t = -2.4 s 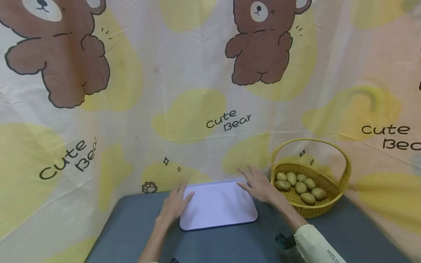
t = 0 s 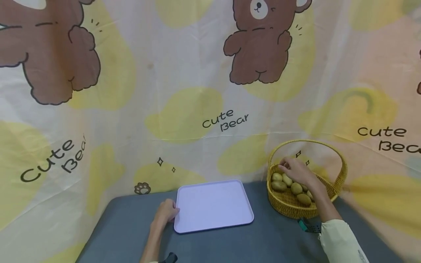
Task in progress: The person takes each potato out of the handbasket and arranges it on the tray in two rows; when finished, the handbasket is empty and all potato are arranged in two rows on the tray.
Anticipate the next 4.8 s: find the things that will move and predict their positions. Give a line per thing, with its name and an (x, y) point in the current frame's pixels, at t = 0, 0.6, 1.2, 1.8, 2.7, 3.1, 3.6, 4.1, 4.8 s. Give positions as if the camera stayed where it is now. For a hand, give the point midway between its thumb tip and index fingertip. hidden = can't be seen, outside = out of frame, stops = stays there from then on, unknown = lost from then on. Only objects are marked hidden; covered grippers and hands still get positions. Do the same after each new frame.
yellow-brown potato: (279, 186) (279, 186) (277, 185) (277, 180) (279, 171) (272, 172) (232, 173) (197, 182) (185, 190)
left hand: (173, 212) (173, 213) (173, 212) (173, 212) (174, 202) stops
right hand: (275, 168) (274, 183) (274, 185) (274, 183) (277, 172) (269, 175) (229, 175) (193, 184) (183, 190)

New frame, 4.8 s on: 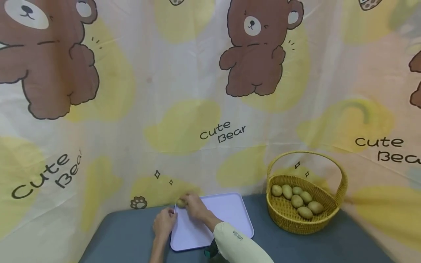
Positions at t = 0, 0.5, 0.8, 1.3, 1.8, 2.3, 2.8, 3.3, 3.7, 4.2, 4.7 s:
yellow-brown potato: (305, 213) (305, 213) (305, 213) (305, 213) (305, 213) (305, 213) (304, 211) (304, 212) (296, 202) (288, 197) (256, 198)
right hand: (181, 203) (182, 202) (185, 196) (202, 193) (255, 190) (290, 196) (301, 206) (299, 206) (291, 204) (281, 198) (250, 200)

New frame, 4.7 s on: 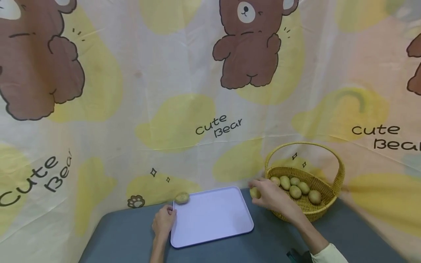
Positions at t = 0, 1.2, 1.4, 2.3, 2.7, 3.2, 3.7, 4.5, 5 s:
yellow-brown potato: (255, 192) (204, 194) stops
right hand: (249, 194) (199, 195) (199, 195) (200, 193) (215, 197) (253, 186) (286, 176) (291, 190) unknown

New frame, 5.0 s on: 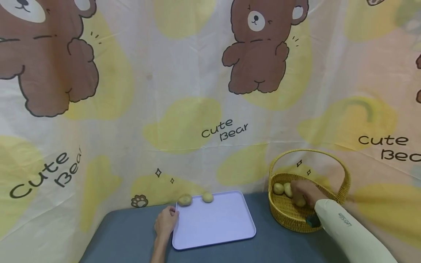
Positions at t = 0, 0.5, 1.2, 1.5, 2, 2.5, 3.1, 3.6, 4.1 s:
yellow-brown potato: (300, 197) (300, 196) (292, 190) (272, 187) (232, 192) (222, 194) stops

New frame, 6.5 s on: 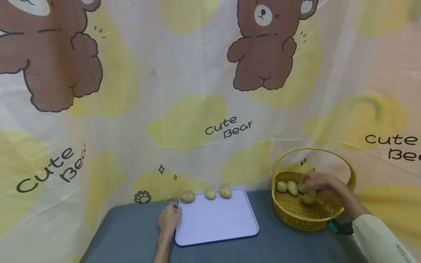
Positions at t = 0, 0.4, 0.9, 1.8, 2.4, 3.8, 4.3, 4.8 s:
yellow-brown potato: (305, 184) (289, 184) (250, 184) (238, 190) stops
right hand: (300, 190) (281, 182) (244, 186) (236, 193) (236, 189) (304, 194) unknown

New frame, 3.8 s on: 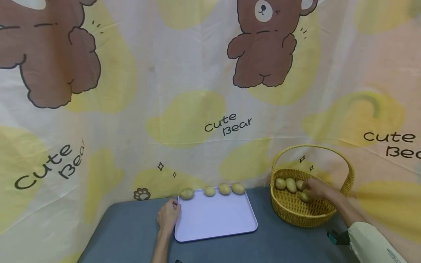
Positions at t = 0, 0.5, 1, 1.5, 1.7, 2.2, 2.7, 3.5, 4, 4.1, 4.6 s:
yellow-brown potato: (306, 196) (305, 195) (304, 195) (299, 189) (291, 187) (239, 192) (198, 217) (185, 232) stops

